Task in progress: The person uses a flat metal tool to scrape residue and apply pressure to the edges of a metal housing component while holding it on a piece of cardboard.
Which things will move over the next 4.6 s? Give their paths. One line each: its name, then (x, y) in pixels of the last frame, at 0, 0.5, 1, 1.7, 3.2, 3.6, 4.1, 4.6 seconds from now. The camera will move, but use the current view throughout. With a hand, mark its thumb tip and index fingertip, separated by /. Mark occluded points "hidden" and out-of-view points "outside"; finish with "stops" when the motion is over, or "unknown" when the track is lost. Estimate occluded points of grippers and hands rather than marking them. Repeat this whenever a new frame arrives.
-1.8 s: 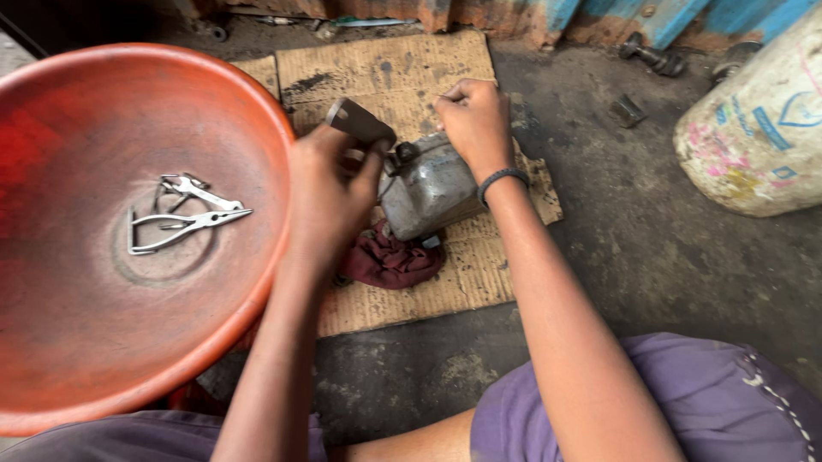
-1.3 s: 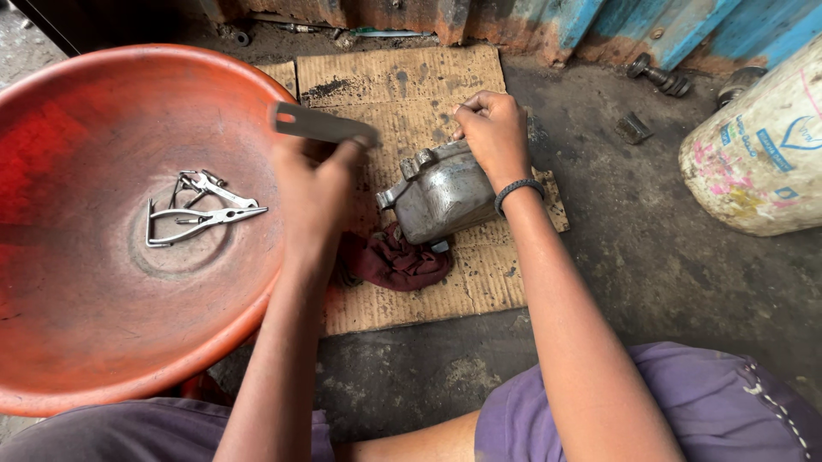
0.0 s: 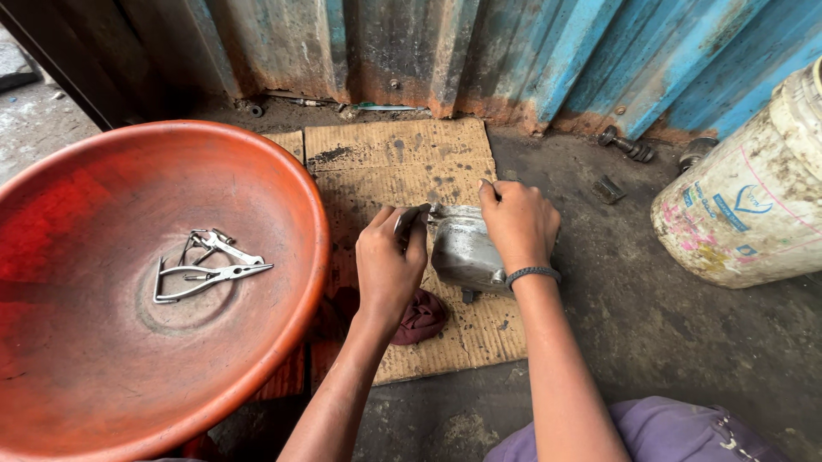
flat metal scraper blade: (408, 222) (400, 216) (413, 217) (411, 227) (414, 228) (417, 223) (418, 236) (425, 234)
left hand: (419, 219)/(421, 209) (414, 211)/(415, 200) (422, 214)/(426, 199) (421, 227)/(431, 214) (424, 215)/(427, 200) (427, 218)/(429, 205) (428, 225)/(439, 210) (432, 221)/(436, 207)
right hand: (483, 184)/(485, 212) (489, 191)/(489, 181) (472, 188)/(480, 190) (482, 189)/(475, 184) (486, 186)/(478, 183) (483, 187)/(477, 184) (480, 190)/(478, 186) (473, 191)/(476, 203)

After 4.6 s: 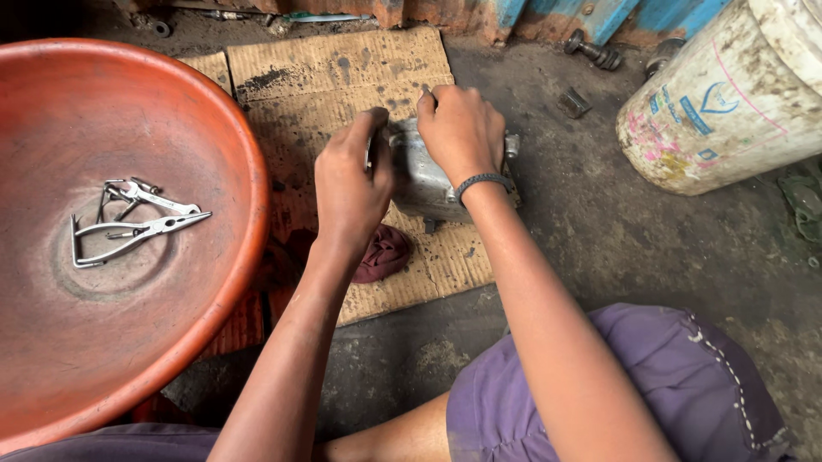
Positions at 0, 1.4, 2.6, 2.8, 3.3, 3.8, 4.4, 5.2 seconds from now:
flat metal scraper blade: (372, 148) (320, 145) (322, 116) (323, 110) (285, 88) (349, 109) (362, 133) (448, 165)
grey metal housing: (437, 173) (459, 165) (427, 160) (434, 157) (449, 158) (437, 162) (428, 163) (450, 163)
left hand: (380, 131)/(383, 113) (331, 127)/(333, 133) (315, 141)/(319, 128) (345, 105)/(345, 103) (296, 70)/(298, 76) (354, 107)/(359, 87) (372, 126)/(376, 102) (465, 143)/(473, 131)
right hand: (428, 95)/(433, 111) (500, 158)/(498, 161) (470, 95)/(492, 138) (461, 102)/(497, 136) (468, 118)/(512, 145) (452, 116)/(493, 145) (466, 86)/(454, 85) (478, 74)/(455, 73)

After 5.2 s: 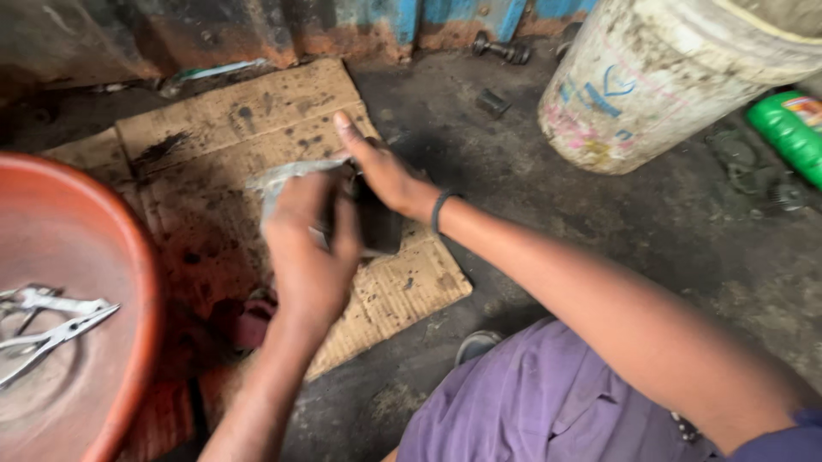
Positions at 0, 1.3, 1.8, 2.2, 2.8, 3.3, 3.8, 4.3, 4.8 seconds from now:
flat metal scraper blade: (324, 228) (248, 206) (224, 196) (244, 210) (330, 262) (301, 244) (288, 245) (344, 271) (285, 250)
grey metal housing: (353, 212) (331, 219) (361, 244) (396, 231) (404, 238) (378, 232) (373, 231) (387, 236) (369, 243)
left hand: (337, 202)/(343, 188) (259, 181)/(260, 178) (219, 170)/(241, 167) (252, 184)/(267, 187) (352, 237)/(341, 217) (311, 218)/(309, 194) (304, 225)/(311, 216) (333, 243)/(332, 224) (297, 223)/(296, 201)
right hand: (350, 123)/(345, 118) (334, 158)/(385, 188) (313, 174)/(388, 196) (343, 151)/(414, 187) (349, 166)/(375, 184) (343, 162)/(340, 138) (351, 155)/(341, 142) (343, 148)/(336, 149) (332, 127)/(326, 142)

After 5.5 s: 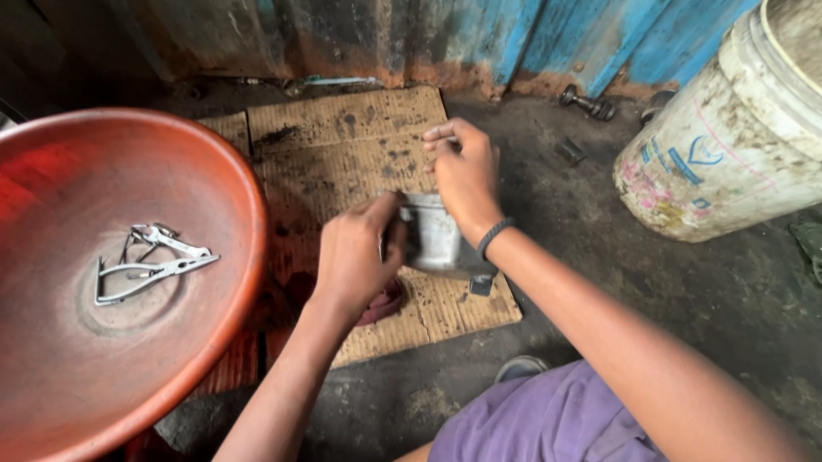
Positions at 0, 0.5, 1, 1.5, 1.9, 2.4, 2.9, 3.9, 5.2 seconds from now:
flat metal scraper blade: (385, 239) (379, 221) (394, 241) (367, 216) (378, 213) (335, 192) (319, 202) (329, 226) (343, 234)
grey metal housing: (439, 237) (434, 238) (449, 242) (441, 232) (424, 251) (386, 257) (381, 262) (400, 256) (404, 254)
left hand: (395, 222)/(396, 205) (392, 207)/(388, 190) (404, 222)/(409, 210) (382, 208)/(392, 201) (378, 201)/(372, 189) (364, 188)/(359, 182) (352, 201)/(352, 192) (353, 211)/(345, 202) (365, 219)/(359, 223)
right hand: (441, 137)/(429, 138) (416, 126)/(419, 147) (435, 108)/(419, 143) (474, 108)/(444, 136) (453, 134)/(432, 179) (388, 158)/(389, 161) (390, 159)/(381, 136) (373, 180)/(374, 172) (357, 173)/(376, 192)

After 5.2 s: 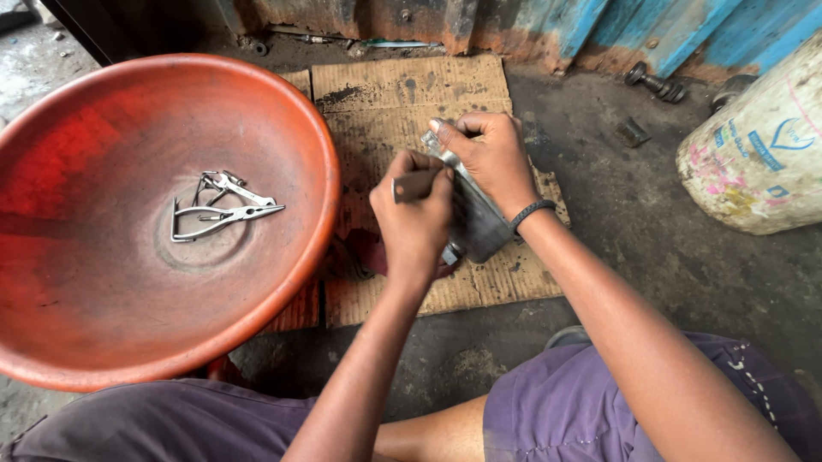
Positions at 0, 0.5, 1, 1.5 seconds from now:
flat metal scraper blade: (421, 185) (410, 168) (401, 165) (409, 163)

